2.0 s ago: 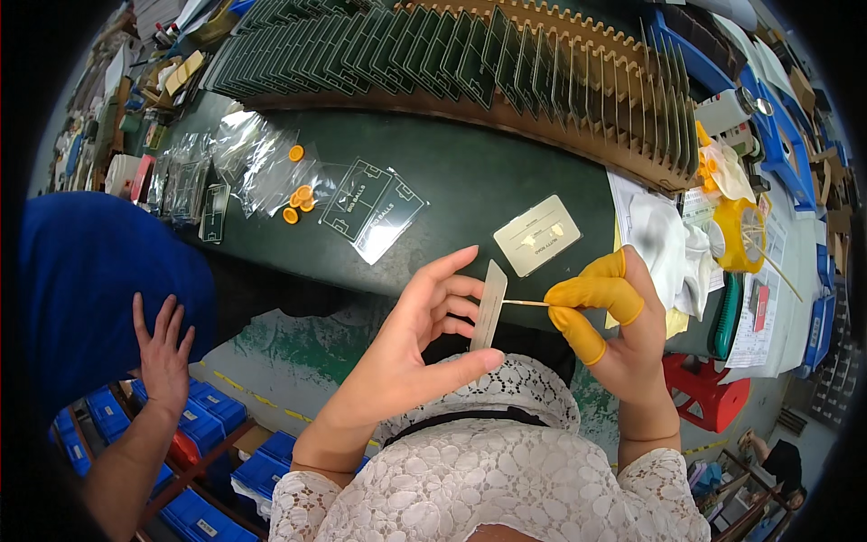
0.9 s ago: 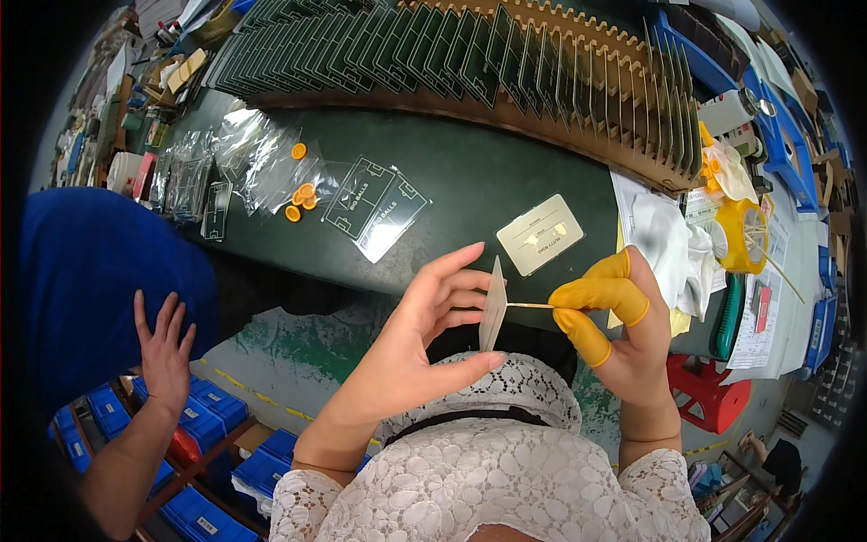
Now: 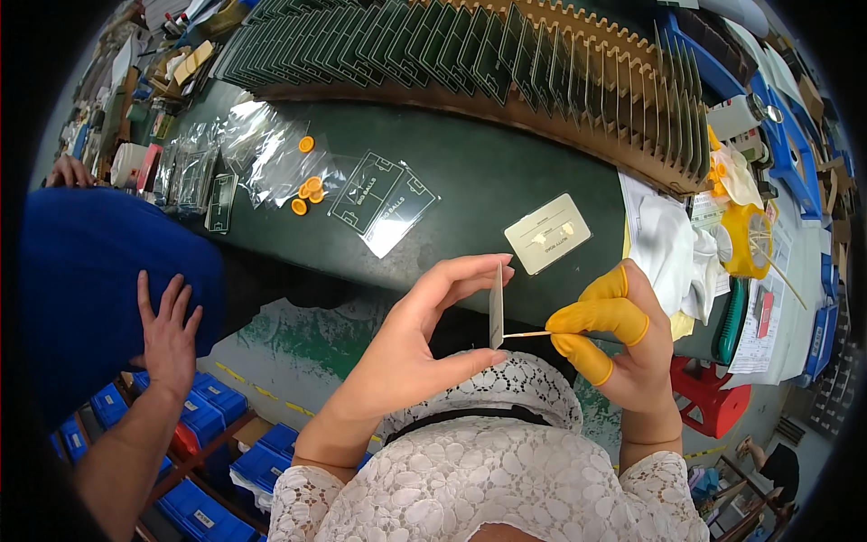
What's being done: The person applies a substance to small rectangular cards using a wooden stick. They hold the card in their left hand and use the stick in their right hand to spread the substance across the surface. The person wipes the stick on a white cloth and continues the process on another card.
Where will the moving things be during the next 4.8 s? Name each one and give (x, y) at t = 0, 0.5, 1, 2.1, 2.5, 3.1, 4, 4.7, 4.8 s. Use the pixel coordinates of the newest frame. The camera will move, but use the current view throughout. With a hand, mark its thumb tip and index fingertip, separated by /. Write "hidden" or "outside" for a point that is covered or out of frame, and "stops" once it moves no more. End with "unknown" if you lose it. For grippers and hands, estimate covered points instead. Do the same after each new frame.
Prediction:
thin wooden stick: (530, 335) (530, 335) (546, 307) (550, 323) (546, 323) (544, 322) (542, 327) stops
right hand: (549, 342)/(561, 318) (550, 344)/(562, 320) (566, 320)/(579, 295) (566, 333)/(582, 306) stops

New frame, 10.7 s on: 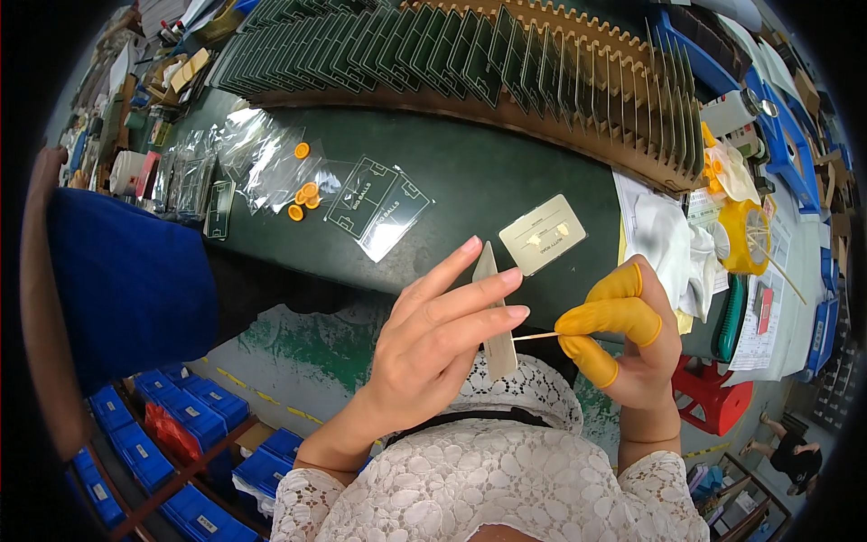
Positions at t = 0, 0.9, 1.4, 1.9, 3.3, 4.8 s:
thin wooden stick: (538, 336) (568, 324) (562, 302) (550, 300) (539, 296) (536, 303)
left hand: (474, 324)/(514, 308) (478, 318)/(507, 297) (509, 372)/(503, 272) (509, 369)/(508, 292) (498, 367)/(494, 293) unknown
right hand: (556, 343)/(570, 316) (575, 331)/(590, 308) (574, 313)/(588, 293) (567, 311)/(579, 291) (562, 311)/(574, 287) (557, 320)/(569, 291)

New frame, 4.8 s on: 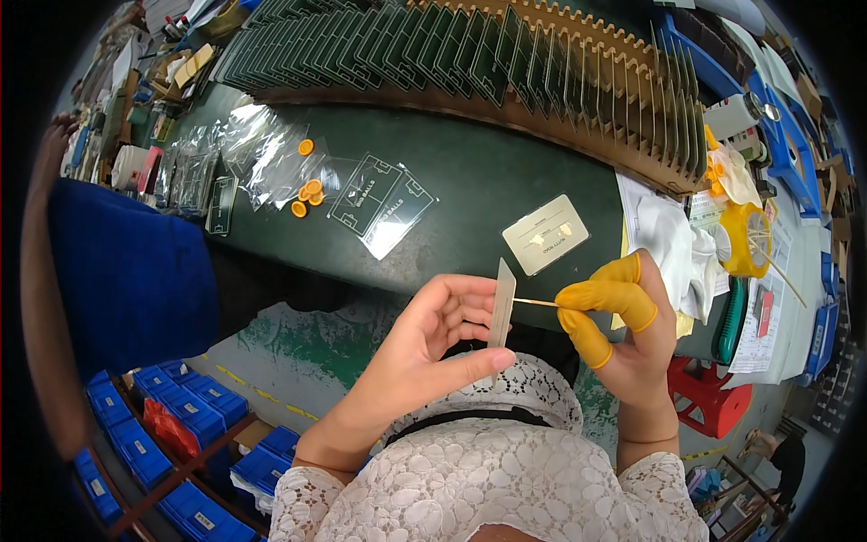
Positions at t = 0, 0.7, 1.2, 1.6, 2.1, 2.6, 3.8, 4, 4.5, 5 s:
green and cream printed card: hidden (502, 302) (500, 301) (500, 301) (498, 299) (491, 295) (437, 244) (428, 244) (465, 244) (469, 226)
thin wooden stick: (539, 302) (536, 307) (534, 310) (531, 313) (529, 316) (562, 301) (627, 263) (585, 247) (557, 250) (558, 253)

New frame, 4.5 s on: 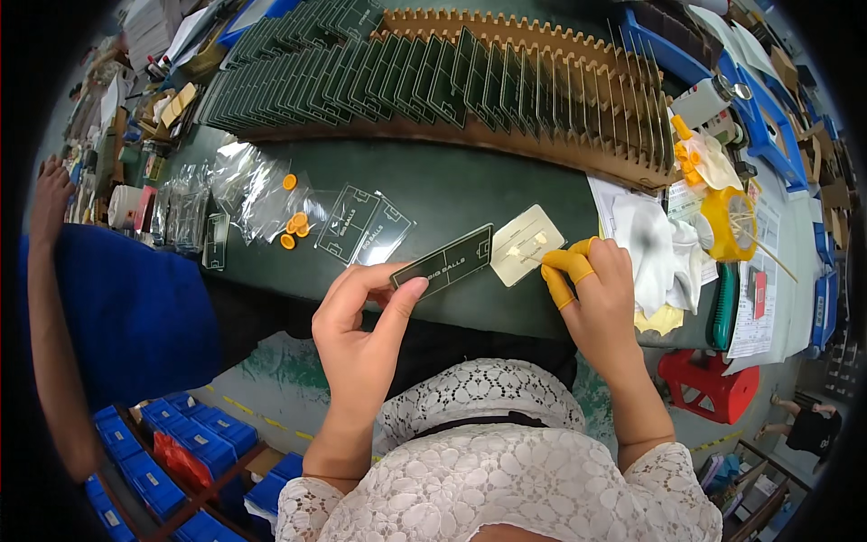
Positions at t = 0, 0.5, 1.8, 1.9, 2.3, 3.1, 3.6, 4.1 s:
green and cream printed card: (443, 263) (443, 246) hidden hidden (483, 263) stops
thin wooden stick: (536, 259) (536, 262) (491, 328) (490, 328) (495, 323) (494, 328) (501, 319) (502, 318)
right hand: (552, 277)/(562, 261) (560, 280)/(567, 264) (509, 346)/(518, 321) (508, 346)/(517, 322) (511, 343)/(521, 319) (512, 344)/(521, 322) (513, 340)/(525, 319) (517, 338)/(530, 317)

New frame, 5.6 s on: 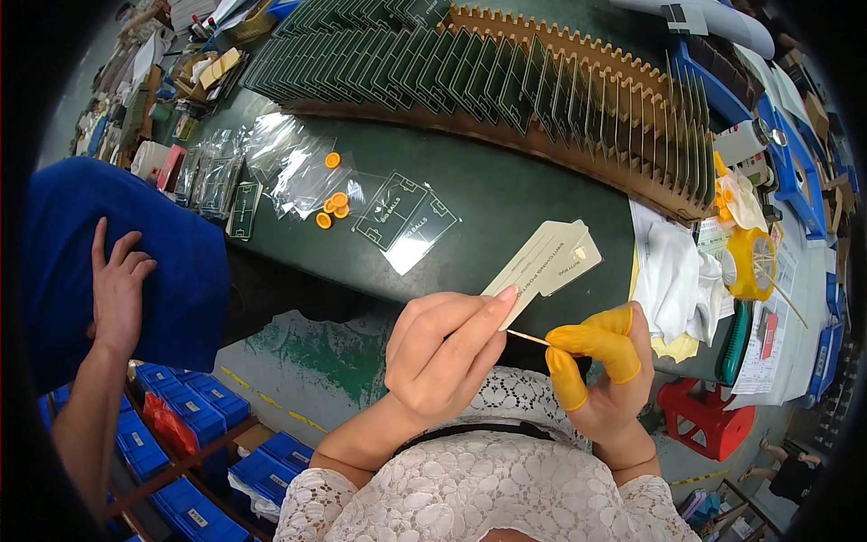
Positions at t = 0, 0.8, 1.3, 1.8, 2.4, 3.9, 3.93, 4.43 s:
green and cream printed card: (527, 271) (526, 273) (525, 271) (524, 270) (503, 280) stops

